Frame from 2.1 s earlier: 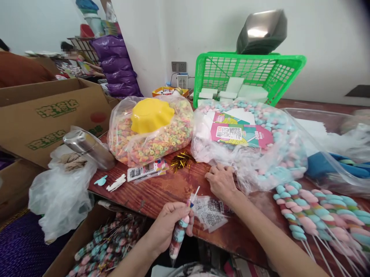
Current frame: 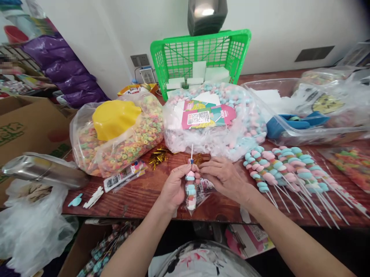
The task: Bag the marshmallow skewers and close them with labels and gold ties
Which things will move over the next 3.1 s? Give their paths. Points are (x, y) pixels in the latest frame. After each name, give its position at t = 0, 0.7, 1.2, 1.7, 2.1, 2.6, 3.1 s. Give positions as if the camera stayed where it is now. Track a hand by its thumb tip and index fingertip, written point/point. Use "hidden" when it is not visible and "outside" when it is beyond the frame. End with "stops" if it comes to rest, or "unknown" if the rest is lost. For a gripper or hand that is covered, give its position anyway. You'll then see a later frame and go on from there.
bagged marshmallow skewer: (191, 191) (214, 214) (221, 201) (216, 242) (215, 247) (231, 222) (244, 199)
gold twist tie: hidden (218, 188) (229, 194) (241, 229) hidden hidden hidden
left hand: (194, 166)/(196, 169) (224, 193)/(221, 202) (226, 191)/(223, 207) (240, 243)/(239, 249) outside (242, 203)/(263, 179) (246, 197)/(249, 180)
right hand: (205, 174)/(199, 176) (227, 196)/(211, 186) (232, 198)/(230, 198) (258, 244)/(246, 248) (258, 265)/(245, 262) (251, 187)/(246, 189) (247, 201)/(254, 214)

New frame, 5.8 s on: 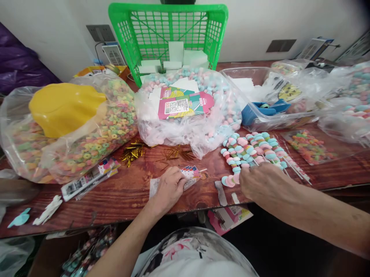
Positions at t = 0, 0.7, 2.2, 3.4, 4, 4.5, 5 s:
pink-ended marshmallow skewer: hidden (240, 179) (204, 188) (211, 212) (206, 211) (197, 185) (205, 206)
printed clear candy bag: (188, 177) (187, 180) (193, 187) (206, 214) (205, 212) (197, 185) (204, 209)
left hand: (185, 178)/(186, 184) (186, 179)/(184, 182) (204, 200)/(202, 182) (227, 253)/(208, 225) (221, 204)/(216, 203) (202, 174)/(203, 178) (208, 184)/(208, 200)

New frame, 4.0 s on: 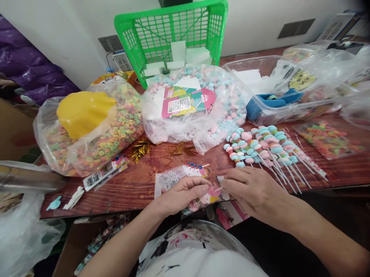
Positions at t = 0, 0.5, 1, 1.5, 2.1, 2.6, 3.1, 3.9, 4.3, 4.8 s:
pink-ended marshmallow skewer: (202, 201) (193, 177) (199, 196) (189, 205) hidden hidden (124, 222) (186, 193) (199, 196) (201, 201)
printed clear candy bag: (201, 202) (193, 177) (198, 198) (188, 208) hidden hidden (124, 224) (186, 194) (199, 198) (201, 202)
gold twist tie: hidden hidden hidden hidden hidden hidden hidden (198, 173) (213, 183) (207, 178)
left hand: (215, 194)/(213, 195) (197, 167)/(199, 170) (202, 175)/(203, 190) (204, 182)/(205, 190) (190, 194)/(192, 201) (167, 196)/(168, 205) (130, 195)/(134, 201) (191, 170)/(195, 169) (208, 173)/(208, 176) (212, 182)/(208, 193)
right hand: (228, 188)/(222, 194) (208, 170)/(207, 161) (207, 174)/(201, 174) (217, 180)/(200, 178) (201, 183)/(197, 189) (175, 186)/(177, 192) (167, 155)/(166, 158) (203, 175)/(201, 182) (227, 187)/(224, 194) (215, 182)/(204, 177)

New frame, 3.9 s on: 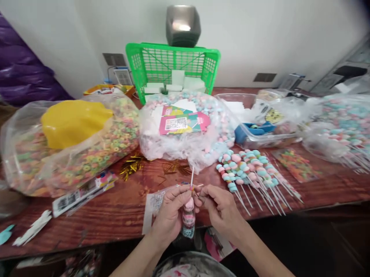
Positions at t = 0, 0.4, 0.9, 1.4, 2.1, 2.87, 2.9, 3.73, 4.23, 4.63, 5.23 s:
pink-ended marshmallow skewer: (188, 218) (201, 222) (203, 227) (201, 218) (195, 250) (217, 158) (217, 156) hidden hidden hidden hidden
printed clear candy bag: (188, 220) (201, 224) (203, 229) (201, 218) (192, 250) (217, 158) (217, 156) hidden hidden hidden hidden
blue-ended marshmallow skewer: hidden hidden hidden hidden hidden hidden hidden (230, 178) (230, 178) (228, 178) (250, 187)
gold twist tie: (199, 195) (214, 206) (208, 201) (205, 194) (221, 236) hidden hidden hidden hidden hidden hidden
left hand: (194, 193)/(197, 191) (211, 196)/(209, 199) (213, 206)/(209, 218) (211, 201)/(206, 210) (229, 262)/(218, 255) (213, 181)/(212, 167) (210, 178)/(209, 167) (183, 228)/(189, 234) (142, 252)/(141, 262) (186, 208)/(189, 202) (184, 202)/(192, 190)
right hand: (204, 198)/(202, 205) (228, 212)/(225, 219) (216, 206)/(206, 200) (211, 208)/(210, 212) (231, 253)/(215, 257) (218, 168)/(214, 174) (217, 173)/(214, 181) (185, 230)/(191, 236) (245, 195)/(245, 194) (241, 193)/(241, 193) (274, 188)/(270, 190)

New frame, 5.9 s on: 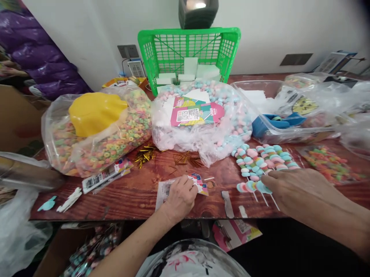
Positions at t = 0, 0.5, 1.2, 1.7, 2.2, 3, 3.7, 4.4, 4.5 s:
blue-ended marshmallow skewer: (254, 187) (254, 192) (232, 186) (226, 184) (218, 196) (211, 191) (225, 204) (226, 200) (224, 200)
printed clear candy bag: (188, 185) (191, 184) (192, 185) (191, 186) (192, 187) (199, 191) (218, 204) stops
left hand: (191, 191)/(194, 194) (190, 187)/(192, 193) (189, 188)/(191, 191) (189, 188)/(192, 191) (190, 190)/(194, 192) (207, 213)/(204, 188) (242, 236)/(231, 214) (238, 225)/(235, 202) (236, 225)/(234, 203)
right hand: (275, 187)/(269, 191) (280, 190)/(272, 194) (265, 195)/(260, 195) (255, 199)/(251, 197) (248, 208)/(243, 208) (247, 198)/(237, 198) (244, 205)/(242, 212) (257, 185)/(250, 190) (255, 187)/(248, 191)

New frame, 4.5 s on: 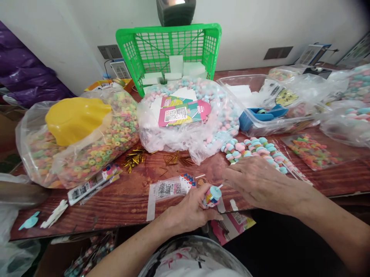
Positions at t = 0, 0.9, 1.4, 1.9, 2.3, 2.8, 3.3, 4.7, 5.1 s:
blue-ended marshmallow skewer: (210, 198) (213, 198) (212, 198) (214, 202) (213, 200) (216, 206) (206, 215) (195, 224) (180, 235)
printed clear candy bag: (209, 200) (209, 201) (207, 202) (211, 206) (212, 201) (215, 207) (204, 217) (193, 227) (177, 238)
left hand: (224, 220)/(222, 199) (226, 232)/(219, 208) (223, 220)/(212, 211) (227, 228)/(223, 207) (227, 220)/(215, 207) (234, 233)/(230, 211) (216, 203)/(220, 207) (211, 202)/(211, 215) (201, 219)/(200, 232)
right hand: (239, 181)/(233, 186) (245, 179)/(245, 188) (247, 179)/(247, 186) (241, 178)/(248, 186) (246, 188)/(241, 191) (239, 202)/(233, 206) (225, 191)/(226, 200) (227, 202)/(211, 195) (207, 207)/(205, 215)

